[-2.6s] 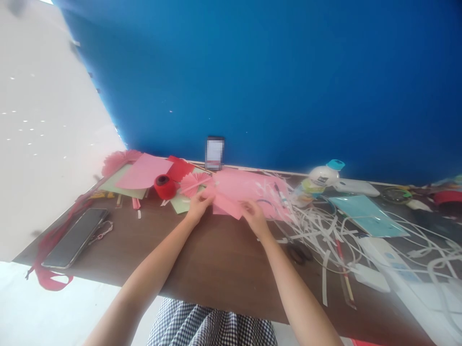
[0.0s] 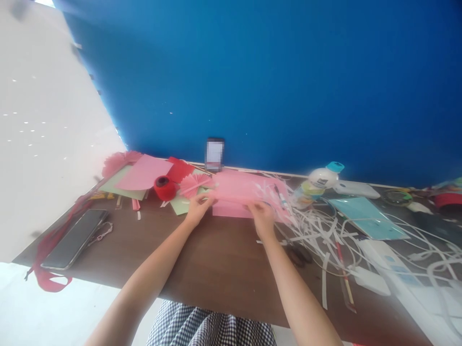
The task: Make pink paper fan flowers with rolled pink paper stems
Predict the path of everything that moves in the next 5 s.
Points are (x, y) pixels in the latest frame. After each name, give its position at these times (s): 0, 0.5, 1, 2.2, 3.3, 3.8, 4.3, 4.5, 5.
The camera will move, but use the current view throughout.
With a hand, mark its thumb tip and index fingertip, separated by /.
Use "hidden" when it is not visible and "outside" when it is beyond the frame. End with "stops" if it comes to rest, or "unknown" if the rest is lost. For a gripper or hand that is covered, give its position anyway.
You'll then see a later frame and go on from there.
folded pink paper strip: (230, 200) (230, 200) (232, 202) (233, 207) (231, 211) (229, 211) (227, 216) stops
left hand: (214, 198)/(214, 198) (215, 198)/(215, 194) (216, 199)/(217, 197) (222, 206)/(225, 208) (225, 211)/(226, 214) (225, 208)/(227, 211) (228, 210)/(229, 214) stops
right hand: (248, 202)/(247, 203) (247, 202)/(247, 203) (248, 201)/(249, 197) (247, 203)/(248, 205) (238, 208)/(238, 209) (234, 207)/(235, 205) (237, 205)/(236, 205) (238, 204)/(237, 205) (240, 203)/(241, 208)

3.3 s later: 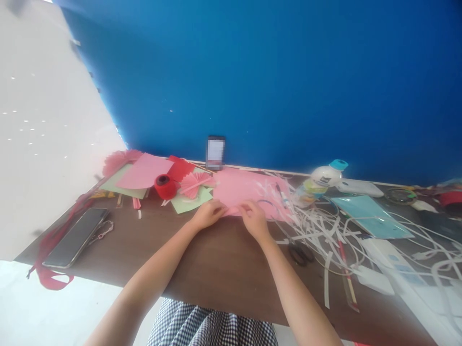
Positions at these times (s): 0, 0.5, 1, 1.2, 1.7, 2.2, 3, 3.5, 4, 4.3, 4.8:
folded pink paper strip: (232, 210) (230, 209) (228, 214) (228, 214) (230, 215) (230, 215) (230, 220) (227, 218) (228, 221) stops
right hand: (239, 207)/(239, 208) (235, 205)/(236, 204) (238, 203)/(238, 203) (240, 202)/(238, 204) (241, 202)/(242, 206) (246, 200)/(245, 205) (245, 202)/(243, 205) (237, 204)/(237, 205) stops

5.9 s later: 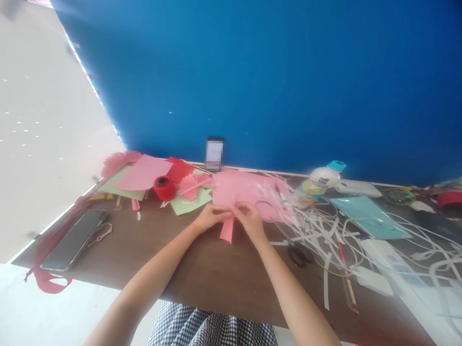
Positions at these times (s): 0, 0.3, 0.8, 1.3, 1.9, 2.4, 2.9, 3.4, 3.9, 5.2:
folded pink paper strip: (229, 223) (230, 216) (230, 220) (233, 215) (234, 204) (236, 202) (236, 203) (235, 199) (234, 201) (230, 205)
left hand: (231, 215)/(235, 210) (226, 207)/(228, 207) (228, 213)/(231, 211) (225, 211)/(227, 210) (218, 203)/(214, 196) (214, 203)/(219, 198) (216, 202)/(219, 198) (216, 198)/(218, 200) (219, 198)/(214, 195) (226, 204)/(223, 194)
right hand: (234, 207)/(236, 209) (240, 206)/(241, 204) (244, 204)/(243, 202) (250, 201)/(250, 200) (257, 200)/(257, 199) (259, 203)/(261, 203) unknown

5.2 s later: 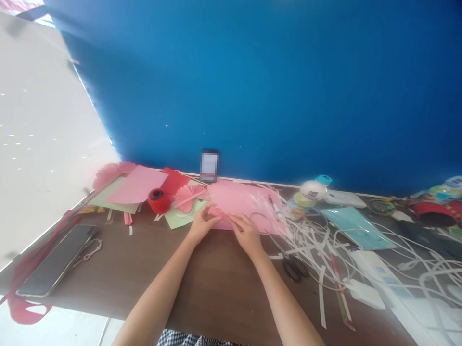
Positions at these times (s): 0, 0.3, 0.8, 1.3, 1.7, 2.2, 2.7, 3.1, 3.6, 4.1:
folded pink paper strip: (224, 217) (224, 219) (224, 222) (225, 227) (224, 228) (225, 229) (226, 226) (226, 228) (224, 224) (223, 223)
left hand: (220, 217)/(217, 207) (220, 215)/(218, 210) (220, 216)/(219, 214) (218, 214)/(216, 212) (214, 209)/(213, 203) (211, 207)/(216, 209) (219, 214)/(214, 204) stops
right hand: (232, 222)/(226, 215) (231, 221)/(226, 217) (230, 222)/(228, 223) stops

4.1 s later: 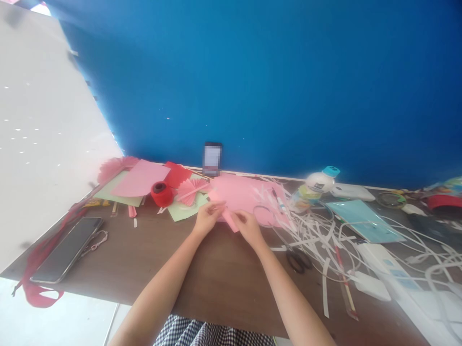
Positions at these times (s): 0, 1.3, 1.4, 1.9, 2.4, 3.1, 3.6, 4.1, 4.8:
folded pink paper strip: (227, 215) (226, 212) (226, 211) (219, 204) (221, 202) (228, 206) (228, 210) stops
left hand: (224, 209)/(225, 204) (225, 210)/(227, 207) (225, 210)/(227, 206) (214, 202)/(211, 195) (202, 195)/(199, 189) (215, 207)/(216, 199) (215, 204)/(216, 205) (217, 207)/(217, 206) (213, 207)/(215, 202)
right hand: (232, 213)/(229, 217) (226, 215)/(226, 216) (226, 215)/(226, 218) (228, 213)/(228, 210) (237, 211)/(243, 206) (242, 211)/(242, 206) (243, 210)/(243, 210) (244, 210)/(244, 207) (242, 214)/(239, 209)

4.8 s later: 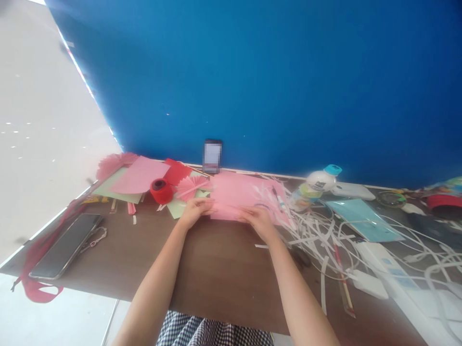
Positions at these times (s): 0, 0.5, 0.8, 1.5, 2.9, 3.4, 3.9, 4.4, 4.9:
left hand: (213, 205)/(215, 200) (218, 205)/(219, 198) (221, 210)/(222, 205) (218, 206)/(217, 196) (224, 205)/(213, 193) (225, 207)/(217, 199) (218, 200)/(221, 201) (208, 191)/(218, 198) (219, 200)/(222, 199)
right hand: (243, 212)/(239, 207) (243, 211)/(242, 209) (240, 213)/(239, 210) (237, 212)/(237, 212) (236, 210)/(235, 210) (231, 213)/(228, 216) stops

